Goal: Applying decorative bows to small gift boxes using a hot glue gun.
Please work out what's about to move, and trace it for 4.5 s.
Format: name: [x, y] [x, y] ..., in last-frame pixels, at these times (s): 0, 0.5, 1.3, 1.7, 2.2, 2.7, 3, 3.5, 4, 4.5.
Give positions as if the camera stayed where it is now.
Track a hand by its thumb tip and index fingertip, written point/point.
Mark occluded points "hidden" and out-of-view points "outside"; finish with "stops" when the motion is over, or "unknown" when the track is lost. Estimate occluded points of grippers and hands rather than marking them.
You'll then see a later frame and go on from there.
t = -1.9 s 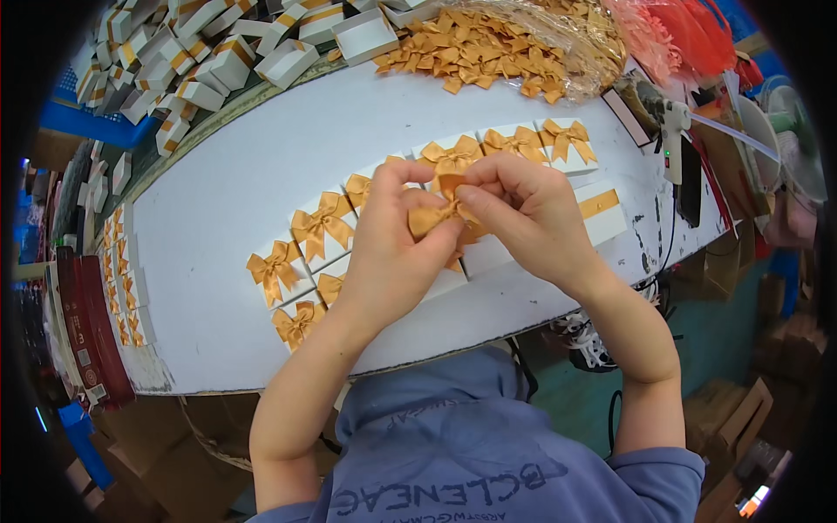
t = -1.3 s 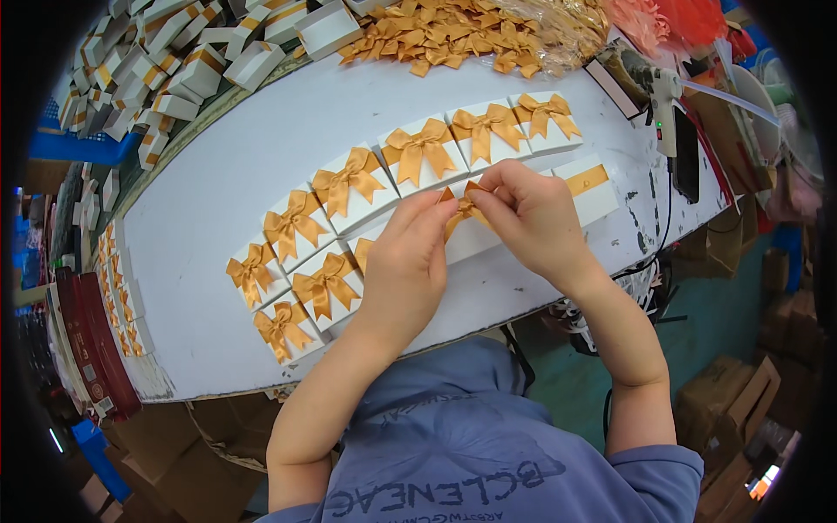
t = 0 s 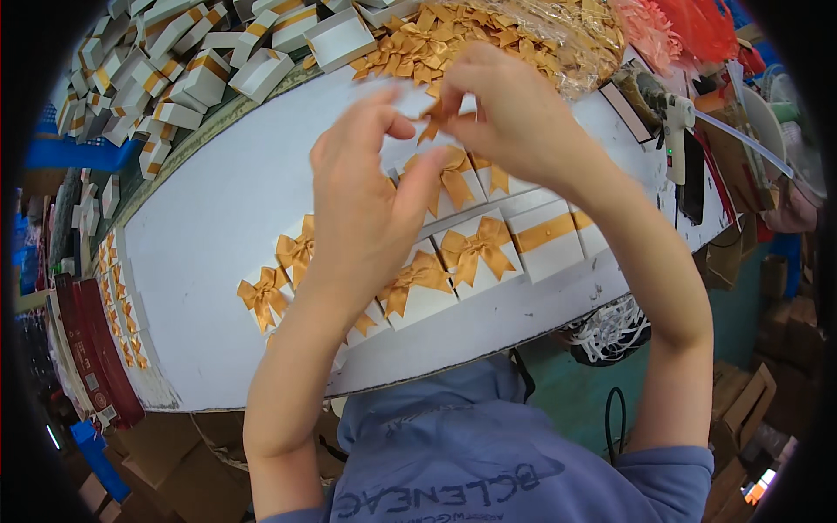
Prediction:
gold ribbon bow: [433, 118] [548, 203] [562, 231] [565, 231] [552, 232] stops
gold ribbon bow: hidden hidden hidden [454, 55] [498, 78] [519, 75] [533, 77] [596, 168] [607, 213] [604, 212]
left hand: [418, 149]/[401, 133] [523, 204]/[532, 188] [527, 258]/[547, 229] [531, 263]/[550, 227] [456, 134]/[456, 124] [486, 87]/[479, 95] [493, 76]/[483, 87] [560, 178]/[563, 157] [576, 229]/[583, 203] [581, 237]/[589, 211]
right hand: [456, 117]/[456, 97] [559, 186]/[558, 190] [540, 121]/[541, 114] [454, 68]/[463, 64] [518, 77]/[518, 81] [538, 69]/[532, 60] [559, 92]/[548, 75] [599, 156]/[591, 162] [609, 196]/[606, 200] [599, 200]/[599, 200]

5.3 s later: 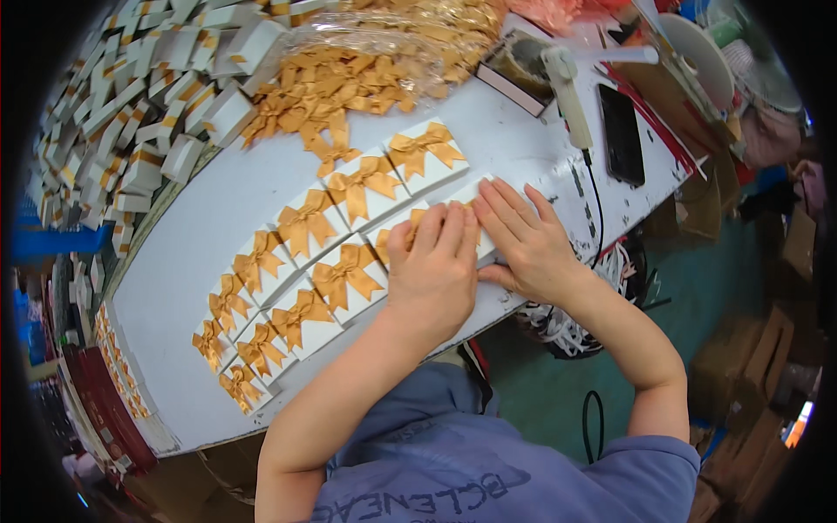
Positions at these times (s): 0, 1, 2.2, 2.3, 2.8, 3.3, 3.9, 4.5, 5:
white gift box lid with bow: [213, 345] [213, 345] [194, 382] [193, 385] [160, 409] [128, 433] hidden hidden hidden
left hand: [464, 258]/[471, 216] [314, 276]/[263, 233] [228, 329]/[194, 310] [203, 379]/[176, 369] [158, 416]/[150, 418] [170, 378]/[136, 352] [292, 321]/[232, 265] [249, 316]/[201, 269] [258, 328]/[208, 282]
right hand: [483, 271]/[479, 203] [319, 268]/[295, 199] [296, 421]/[243, 406] [296, 407]/[253, 400] [302, 403]/[261, 394] [303, 309]/[259, 249] [356, 226]/[342, 149] [334, 238]/[320, 164] [408, 214]/[407, 148]

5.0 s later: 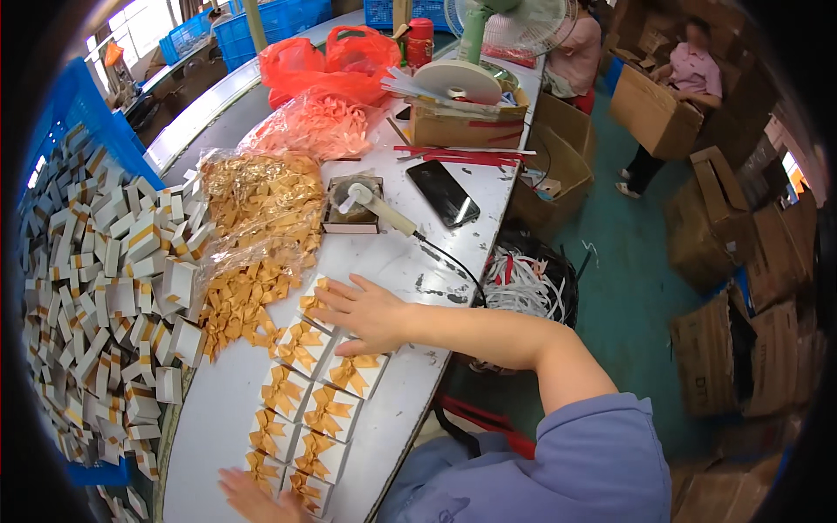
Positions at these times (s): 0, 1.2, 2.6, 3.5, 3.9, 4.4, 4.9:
gold ribbon bow: [353, 369] [370, 353] hidden hidden hidden hidden hidden
white gift box lid with bow: [264, 472] [276, 460] hidden hidden hidden hidden hidden
white gift box lid with gold band: hidden hidden hidden hidden hidden [138, 424] [186, 458]
white gift box lid with gold band: hidden hidden hidden hidden [121, 253] [99, 353] [162, 425]
left hand: [292, 481]/[239, 464] [307, 476]/[260, 462] [125, 468]/[124, 470] [106, 440]/[112, 429] [120, 434]/[117, 430] [152, 426]/[135, 410] [207, 463]/[171, 442]
right hand: [341, 354]/[314, 312] [377, 311]/[347, 275] [331, 462]/[296, 444] [329, 470]/[298, 453] [146, 264]/[161, 209] [153, 356]/[117, 336] [200, 400]/[170, 385]

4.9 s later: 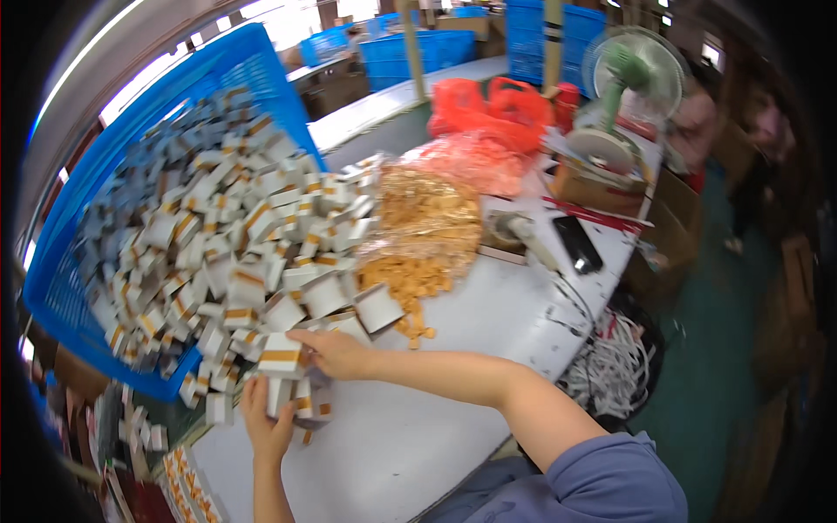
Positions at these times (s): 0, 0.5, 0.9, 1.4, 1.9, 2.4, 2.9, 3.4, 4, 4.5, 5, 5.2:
white gift box lid with gold band: hidden [264, 415] [265, 425] [327, 483] [326, 487] [365, 514] outside [337, 521] stops
white gift box lid with gold band: [277, 396] [393, 455] [386, 464] [386, 464] [386, 464] [386, 464] [368, 483] [339, 492] [359, 491] stops
white gift box lid with gold band: hidden [331, 394] [331, 394] [346, 412] [356, 415] [358, 418] [374, 435] [377, 454] stops
white gift box lid with gold band: [282, 356] [403, 392] [380, 412] [380, 412] [380, 412] [380, 412] [380, 412] [414, 398] [415, 431] stops
white gift box lid with gold band: hidden [384, 340] [375, 354] [378, 349] [378, 349] [378, 349] [378, 349] [378, 349] [390, 367] [453, 404] stops
white gift box lid with gold band: hidden hidden hidden [271, 429] [271, 429] [271, 429] [271, 429] [271, 429] [271, 429] [271, 429] [283, 456] [280, 451]
left hand: [289, 410]/[263, 379] [424, 470]/[381, 447] [318, 436]/[296, 420] [339, 497]/[309, 485] [351, 499]/[315, 483] [420, 513]/[353, 493] [395, 502]/[347, 477] [355, 518]/[309, 485] [360, 489]/[308, 453] [310, 461]/[272, 437] [262, 463]/[268, 461] [296, 459]/[260, 439]
right hand: [315, 353]/[291, 330] [413, 365]/[407, 361] [396, 379]/[388, 361] [340, 389]/[346, 395] [425, 463]/[392, 440] [394, 427]/[366, 412] [417, 444]/[385, 425] [461, 405]/[409, 388] [414, 370]/[374, 339] [367, 418]/[346, 401] [329, 380]/[332, 368] [291, 405]/[290, 384]

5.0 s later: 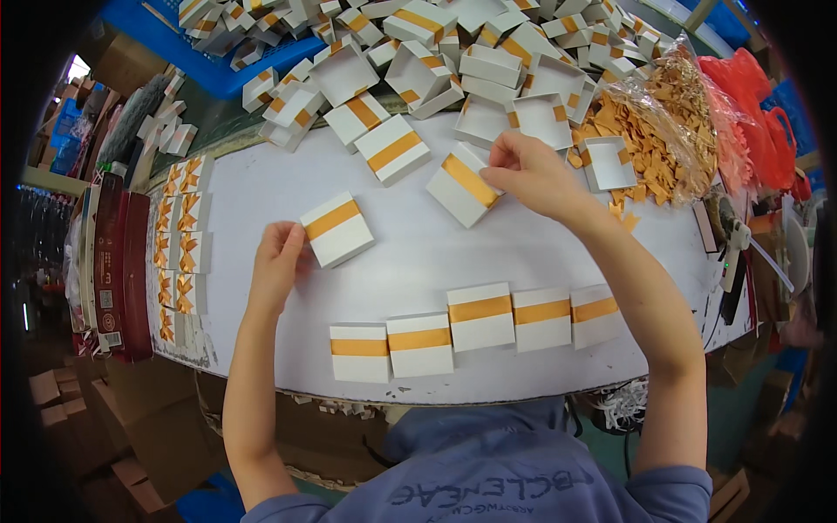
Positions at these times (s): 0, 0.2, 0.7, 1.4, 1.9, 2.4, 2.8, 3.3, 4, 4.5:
white gift box lid with gold band: [608, 163] [608, 163] [608, 163] [608, 163] [608, 163] [603, 147] [649, 307] [623, 320] stops
white gift box lid with gold band: [336, 230] [345, 228] [320, 238] [279, 255] [279, 255] [279, 255] [279, 255] hidden hidden hidden
white gift box lid with gold band: [392, 149] [386, 149] [379, 245] [315, 228] [302, 234] [302, 234] [302, 234] [296, 239] [314, 234] [316, 233]
white gift box lid with gold band: [466, 184] [460, 188] [447, 198] [410, 231] [362, 212] [358, 219] [355, 225] [347, 229] [364, 228] [364, 228]
white gift box lid with gold band: [481, 123] [481, 123] [481, 123] [485, 191] [458, 209] [422, 213] [422, 213] [422, 213] [436, 206] [436, 208]
white gift box lid with gold band: hidden [537, 152] [537, 152] [537, 152] [541, 172] [501, 203] stops
white gift box lid with gold band: [540, 123] [540, 123] [540, 123] [540, 123] [540, 123] [540, 123] [540, 123] [540, 123] [604, 221] [575, 210]
left hand: [299, 226]/[307, 223] [351, 244]/[321, 194] [337, 288]/[361, 204] [402, 277]/[395, 201] [441, 250]/[447, 185] [407, 259]/[409, 189] [398, 384]/[385, 296] [306, 305]/[274, 244] [306, 276]/[277, 221] [309, 264]/[289, 216]
right hand: [481, 178]/[492, 166] [404, 174]/[421, 146] [453, 227]/[419, 177] [514, 185]/[516, 190] [556, 170]/[552, 175] [608, 185]/[614, 173] [685, 299]/[667, 291] [612, 247]/[620, 214] [607, 203]/[594, 182] [564, 191]/[554, 182]

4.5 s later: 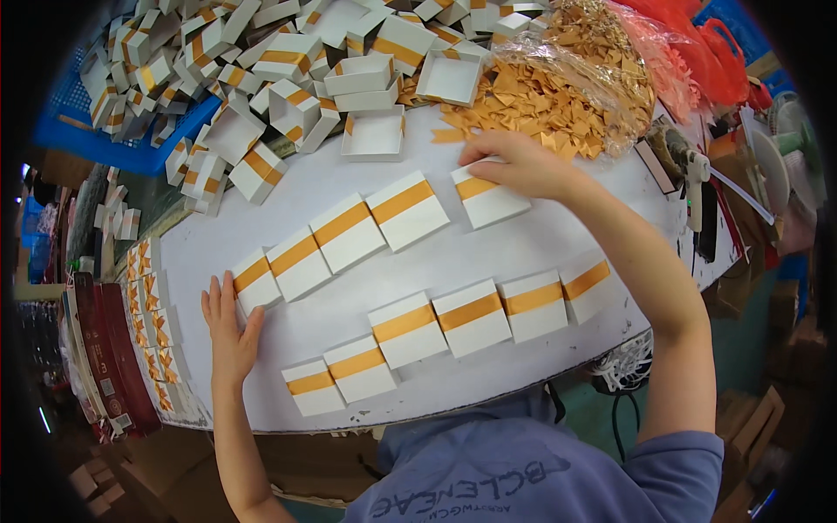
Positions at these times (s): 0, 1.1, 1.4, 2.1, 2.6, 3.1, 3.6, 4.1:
white gift box lid with gold band: [313, 387] [344, 384] [395, 380] [390, 385] stops
white gift box lid with gold band: [360, 369] [392, 370] [447, 360] stops
white gift box lid with gold band: [407, 329] [448, 340] [500, 325] stops
white gift box lid with gold band: [472, 318] [508, 320] [556, 301] stops
white gift box lid with gold band: [534, 306] [557, 307] [599, 286] stops
white gift box lid with gold band: hidden [310, 325] [353, 316] [360, 322] stops
white gift box lid with gold band: [255, 284] [359, 299] [408, 287] [416, 301] stops
white gift box lid with gold band: [298, 265] [418, 283] [465, 265] stops
white gift box lid with gold band: [348, 233] [480, 258] [523, 240] stops
white gift box lid with gold band: [408, 211] [538, 245] [578, 226] stops
white gift box lid with gold band: [490, 194] [588, 229] [616, 208] [619, 212] stops
hot glue gun: [696, 178] [696, 178] [696, 178] [696, 178] [696, 178] [685, 170] [716, 200] [506, 321]
left hand: [258, 313]/[229, 275] [337, 367]/[313, 321] [379, 361]/[348, 317] [393, 300]/[374, 246] [453, 249]/[450, 192] [482, 204]/[498, 175] [415, 309]/[419, 246] [369, 348]/[327, 304]
right hand: [475, 177]/[465, 169] [553, 294]/[558, 240] [591, 267]/[594, 219] [539, 114]/[562, 101] [512, 122]/[525, 95] [674, 194]/[690, 180] [692, 217]/[697, 209] [519, 380]/[494, 341]

